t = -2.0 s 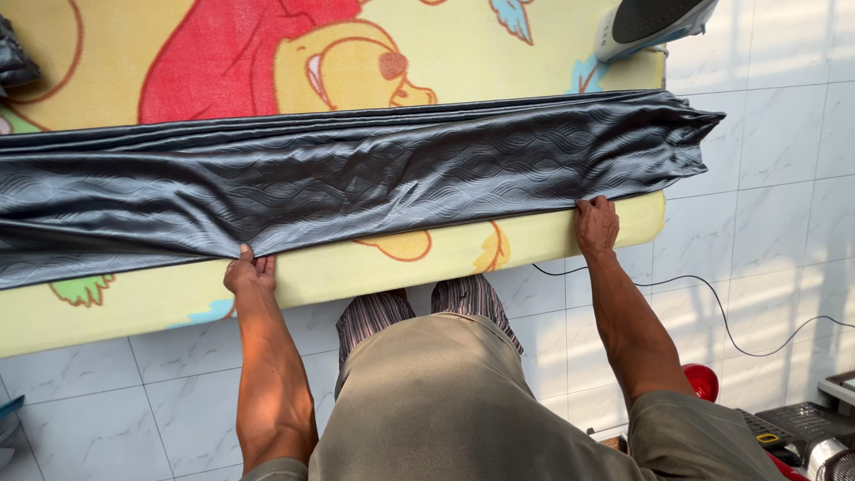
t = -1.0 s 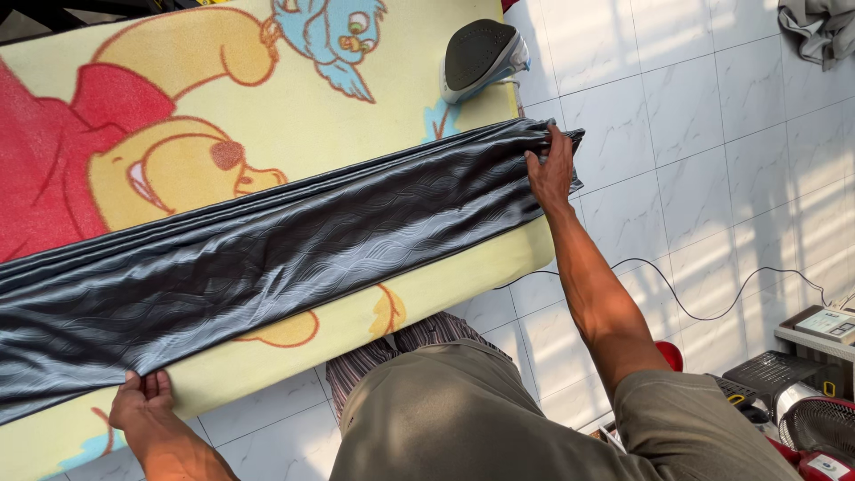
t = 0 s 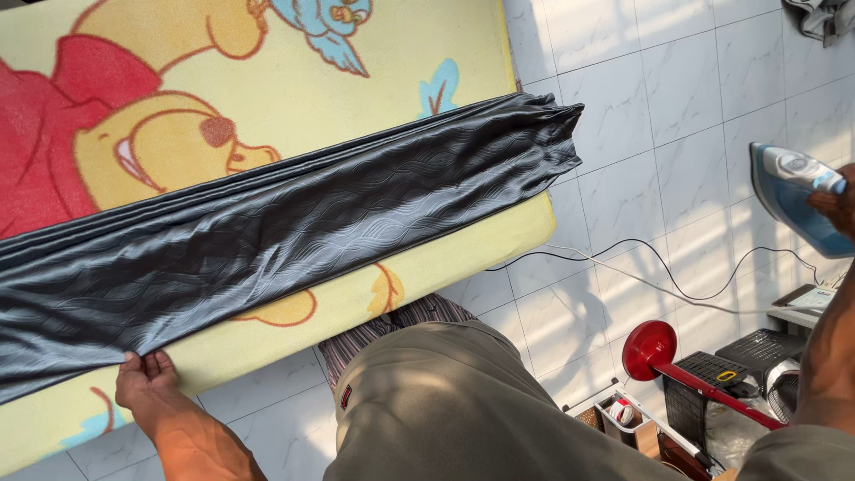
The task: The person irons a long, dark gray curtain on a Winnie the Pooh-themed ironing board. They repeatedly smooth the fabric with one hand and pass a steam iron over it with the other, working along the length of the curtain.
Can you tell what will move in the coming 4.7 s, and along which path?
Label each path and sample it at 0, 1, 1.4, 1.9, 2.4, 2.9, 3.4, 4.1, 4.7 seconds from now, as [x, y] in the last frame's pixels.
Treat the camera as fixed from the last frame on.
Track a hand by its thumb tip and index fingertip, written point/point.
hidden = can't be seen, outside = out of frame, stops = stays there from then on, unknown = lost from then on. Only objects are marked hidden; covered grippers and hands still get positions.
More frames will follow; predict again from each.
blue and white steam iron: [523, 90] [516, 203] [488, 217] [441, 240] [391, 271] [561, 369] [490, 292] [423, 275] [423, 282]
long dark gray satin curtain: [214, 261] [212, 260] [209, 262] [194, 257] [181, 259] [164, 250] [172, 258] [165, 265] [166, 263]

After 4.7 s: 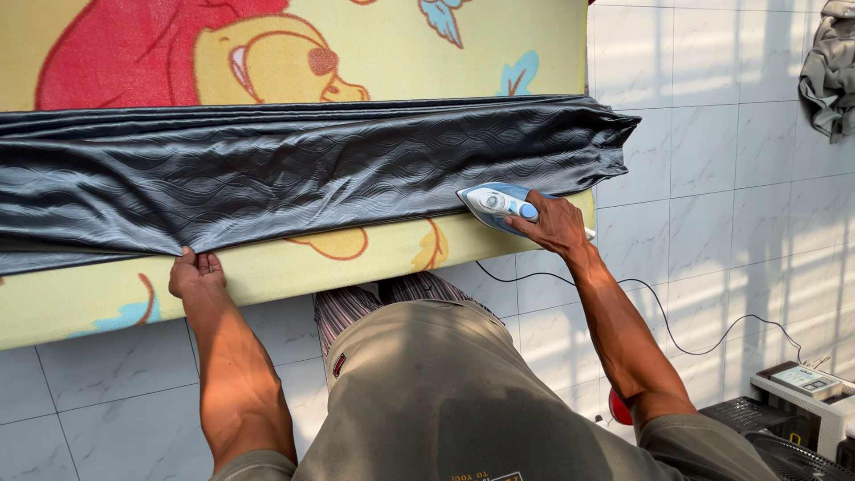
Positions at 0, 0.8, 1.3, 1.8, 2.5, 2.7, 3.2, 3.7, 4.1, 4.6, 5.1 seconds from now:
blue and white steam iron: [504, 208] [525, 190] [499, 188] [462, 230] [482, 184] [416, 201] [304, 228] [354, 218] [471, 207] [583, 223] [578, 304]
long dark gray satin curtain: [240, 178] [244, 178] [240, 180] [250, 180] [237, 181] [224, 181] [204, 180] [203, 179] [213, 178] [239, 185] [252, 169]
right hand: [506, 220]/[529, 210] [525, 205]/[550, 191] [493, 205]/[515, 190] [459, 249]/[479, 232] [483, 199]/[506, 183] [416, 214]/[439, 194] [317, 230]/[329, 216] [364, 221]/[376, 209] [483, 209]/[492, 200] [592, 228]/[600, 223] [585, 314]/[589, 312]

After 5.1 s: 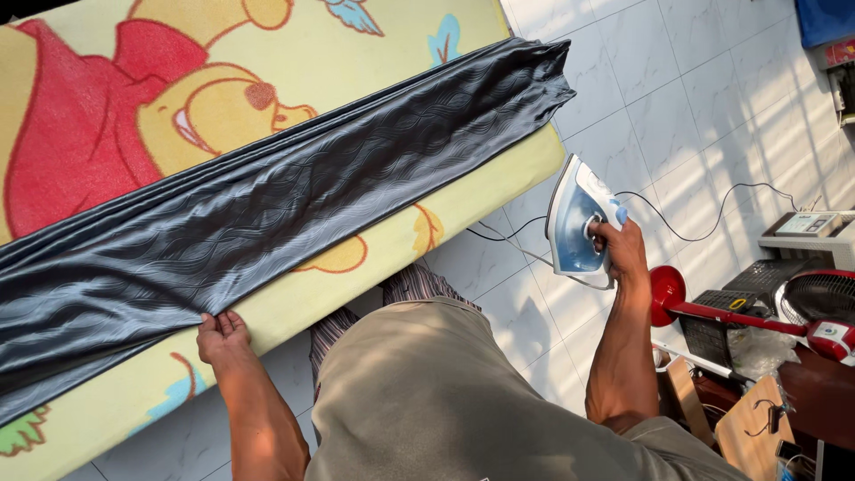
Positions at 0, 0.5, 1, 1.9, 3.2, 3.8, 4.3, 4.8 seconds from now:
blue and white steam iron: [583, 220] [606, 293] [719, 307] [412, 196] [294, 288] [257, 334] [233, 395] [188, 431]
long dark gray satin curtain: [234, 227] [217, 216] [223, 211] [211, 228] [226, 240] [184, 251] [208, 259] [202, 249]
left hand: [199, 316]/[198, 318] [180, 306]/[184, 307] [177, 312]/[178, 313] [192, 317]/[200, 317] outside outside outside outside
right hand: [592, 226]/[595, 223] [627, 294]/[627, 287] [767, 307]/[763, 304] [434, 197]/[429, 184] [310, 292]/[315, 276] [259, 346]/[274, 330] [234, 409]/[252, 391] [182, 443]/[208, 427]

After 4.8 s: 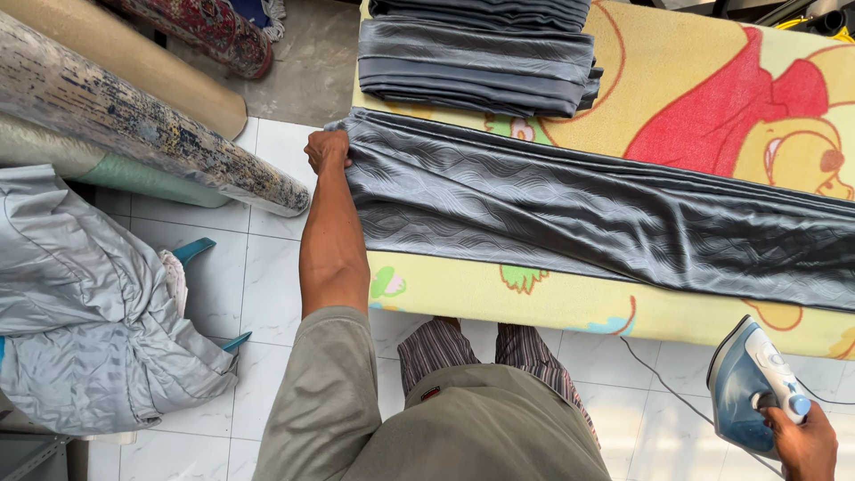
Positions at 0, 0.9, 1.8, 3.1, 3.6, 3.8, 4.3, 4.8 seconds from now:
blue and white steam iron: [753, 389] [749, 376] [768, 324] [641, 283] [810, 316] outside outside outside
long dark gray satin curtain: [628, 220] [632, 211] [594, 209] [602, 222] stops
left hand: [335, 139]/[340, 147] [322, 221]/[328, 220] [317, 230]/[323, 224] [419, 243]/[408, 235] [601, 298]/[612, 266] [607, 299]/[611, 266] [643, 304]/[651, 270] [770, 327]/[801, 315]
right hand: [763, 398]/[779, 400] [760, 388]/[766, 382] [804, 345]/[808, 338] [658, 306]/[659, 290] [828, 339]/[831, 325] outside outside outside

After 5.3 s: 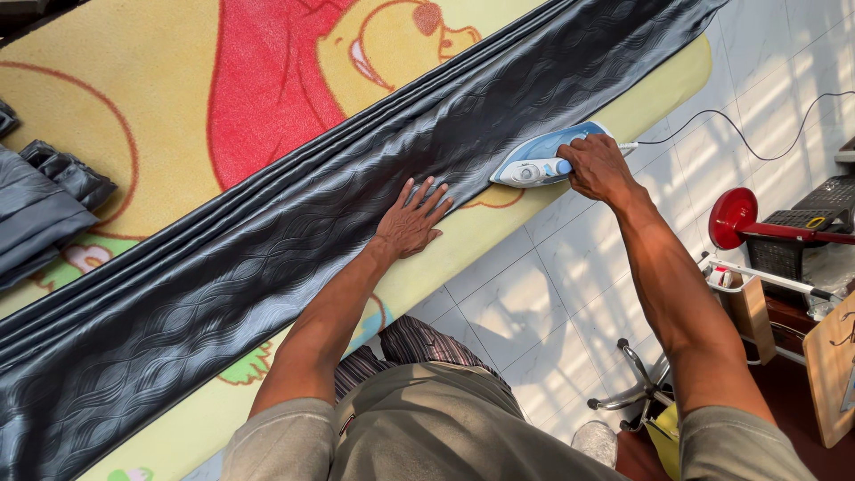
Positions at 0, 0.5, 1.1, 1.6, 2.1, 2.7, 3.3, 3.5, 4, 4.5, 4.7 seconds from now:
blue and white steam iron: [548, 158] [521, 162] [473, 191] [414, 232] [308, 291] [186, 346] [126, 399] [93, 409] [42, 440] outside outside
long dark gray satin curtain: [294, 238] [294, 238] [294, 238] [294, 238] [294, 238] [294, 238] [265, 222] [262, 207] [261, 210] [246, 200] [239, 197]
left hand: [444, 234]/[451, 199] [432, 238]/[435, 203] [368, 270]/[369, 234] [302, 298]/[302, 265] [210, 344]/[201, 313] [81, 404]/[50, 380] outside/[27, 462] outside/[38, 438] outside/[13, 433] [11, 437]/[16, 430] [15, 435]/[19, 424]
right hand: [575, 167]/[569, 163] [548, 166]/[539, 164] [499, 201]/[488, 193] [440, 236]/[426, 230] [334, 294]/[321, 289] [210, 345]/[193, 341] [136, 391]/[119, 388] [118, 405]/[99, 402] [60, 434]/[37, 433] outside outside

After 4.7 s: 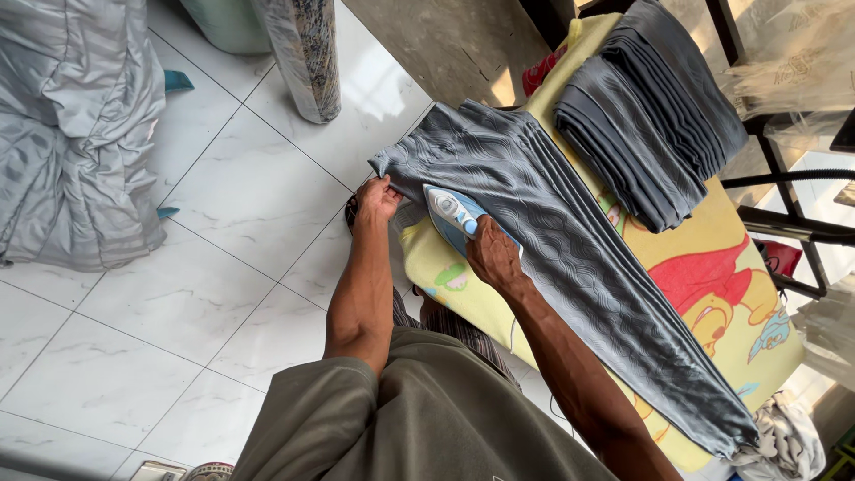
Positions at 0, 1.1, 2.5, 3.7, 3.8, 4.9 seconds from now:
blue and white steam iron: [465, 223] [464, 223] [496, 252] [433, 195] [443, 199] [518, 288]
long dark gray satin curtain: [588, 267] [591, 266] [599, 287] [603, 279] [603, 279] [605, 307]
left hand: [388, 168]/[391, 165] [408, 185]/[408, 190] [402, 160]/[404, 158] [394, 167]/[394, 171] [399, 169]/[397, 170] [436, 189]/[438, 197]
right hand: [475, 239]/[483, 225] [484, 243]/[489, 230] [506, 271]/[519, 265] [445, 213]/[458, 206] [453, 217]/[466, 210] [524, 308]/[535, 300]

